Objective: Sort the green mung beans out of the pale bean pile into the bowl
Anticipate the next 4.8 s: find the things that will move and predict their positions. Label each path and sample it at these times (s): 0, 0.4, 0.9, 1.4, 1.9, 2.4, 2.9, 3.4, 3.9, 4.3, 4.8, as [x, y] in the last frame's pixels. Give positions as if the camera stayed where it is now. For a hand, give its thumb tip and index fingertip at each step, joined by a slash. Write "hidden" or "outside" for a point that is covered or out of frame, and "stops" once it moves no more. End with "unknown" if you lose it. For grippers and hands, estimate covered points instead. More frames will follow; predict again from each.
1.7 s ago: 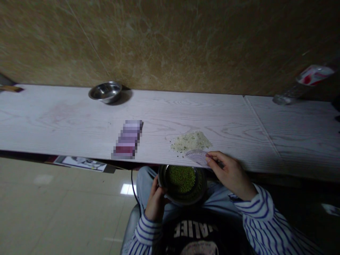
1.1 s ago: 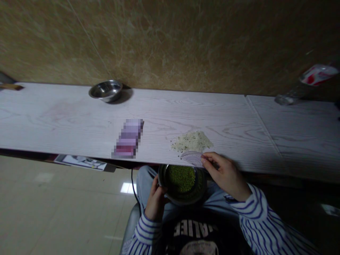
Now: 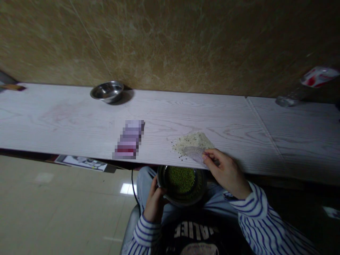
steel bowl of green mung beans: [182, 184] [182, 184] [183, 184] [183, 184] [184, 185] [183, 184] [183, 184] [183, 184] [184, 184] [181, 184] [161, 187]
clear plastic protractor: [195, 154] [203, 159] [199, 160] [204, 156] [203, 157] [198, 159] [199, 157] [199, 154] [198, 158] [201, 152] [185, 146]
left hand: [164, 187]/[162, 172] [165, 187]/[162, 172] [165, 186]/[163, 172] [166, 186]/[163, 172] [167, 187]/[163, 172] [166, 187]/[163, 173] [165, 186]/[162, 172] [166, 187]/[163, 172] [166, 187]/[163, 172] [162, 187]/[159, 172] [142, 197]/[141, 179]
right hand: [205, 156]/[202, 155] [212, 161]/[210, 161] [207, 162]/[204, 162] [214, 159]/[211, 160] [212, 160]/[209, 160] [208, 161]/[206, 161] [207, 160]/[204, 159] [208, 157]/[205, 156] [207, 160]/[205, 160] [209, 155]/[208, 155] [194, 149]/[194, 146]

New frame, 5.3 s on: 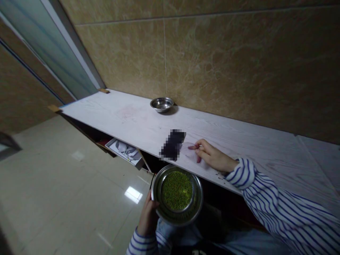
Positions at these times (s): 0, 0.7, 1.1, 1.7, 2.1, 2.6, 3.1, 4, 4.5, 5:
steel bowl of green mung beans: [177, 195] [175, 194] [191, 200] [203, 205] stops
clear plastic protractor: [191, 150] [195, 140] [233, 157] [237, 181] [236, 178] [234, 180] [231, 180] [233, 176] [232, 174] [228, 176]
left hand: [158, 200]/[160, 184] [157, 198]/[158, 185] [172, 199]/[173, 184] [184, 200]/[184, 185] stops
right hand: [195, 151]/[195, 151] [198, 139]/[196, 138] [242, 160]/[240, 159] [248, 184]/[241, 179] [249, 182]/[242, 177] [247, 184]/[240, 179] [243, 183]/[236, 178] [244, 180]/[237, 175] [244, 179]/[238, 174] [239, 179]/[233, 174]

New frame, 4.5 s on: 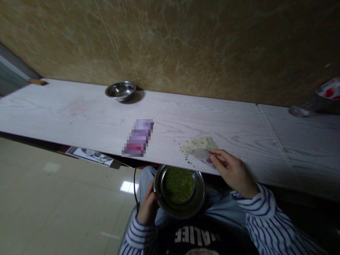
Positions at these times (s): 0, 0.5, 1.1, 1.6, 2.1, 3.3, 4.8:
clear plastic protractor: [202, 155] [198, 158] [199, 155] [197, 156] [195, 154] [185, 161] [233, 159]
left hand: [160, 192]/[160, 176] [159, 192]/[160, 177] [158, 191]/[159, 175] [157, 193]/[157, 177] [156, 193]/[157, 176] [160, 191]/[160, 173] [167, 193]/[165, 179]
right hand: [211, 158]/[207, 154] [207, 158]/[203, 155] [208, 157]/[204, 153] [206, 157]/[202, 153] [204, 155]/[200, 152] [194, 161]/[189, 159] [242, 162]/[237, 158]

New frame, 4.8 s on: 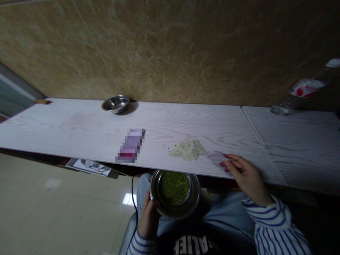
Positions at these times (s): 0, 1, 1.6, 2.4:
steel bowl of green mung beans: [175, 192] [182, 193] [183, 193] [186, 194]
clear plastic protractor: [218, 159] [214, 156] [194, 149] [198, 137]
left hand: [159, 196]/[158, 183] [163, 192]/[163, 181] [165, 192]/[164, 180] [167, 192]/[166, 181]
right hand: [223, 160]/[222, 157] [220, 157]/[217, 153] [202, 147]/[197, 147] [203, 137]/[201, 136]

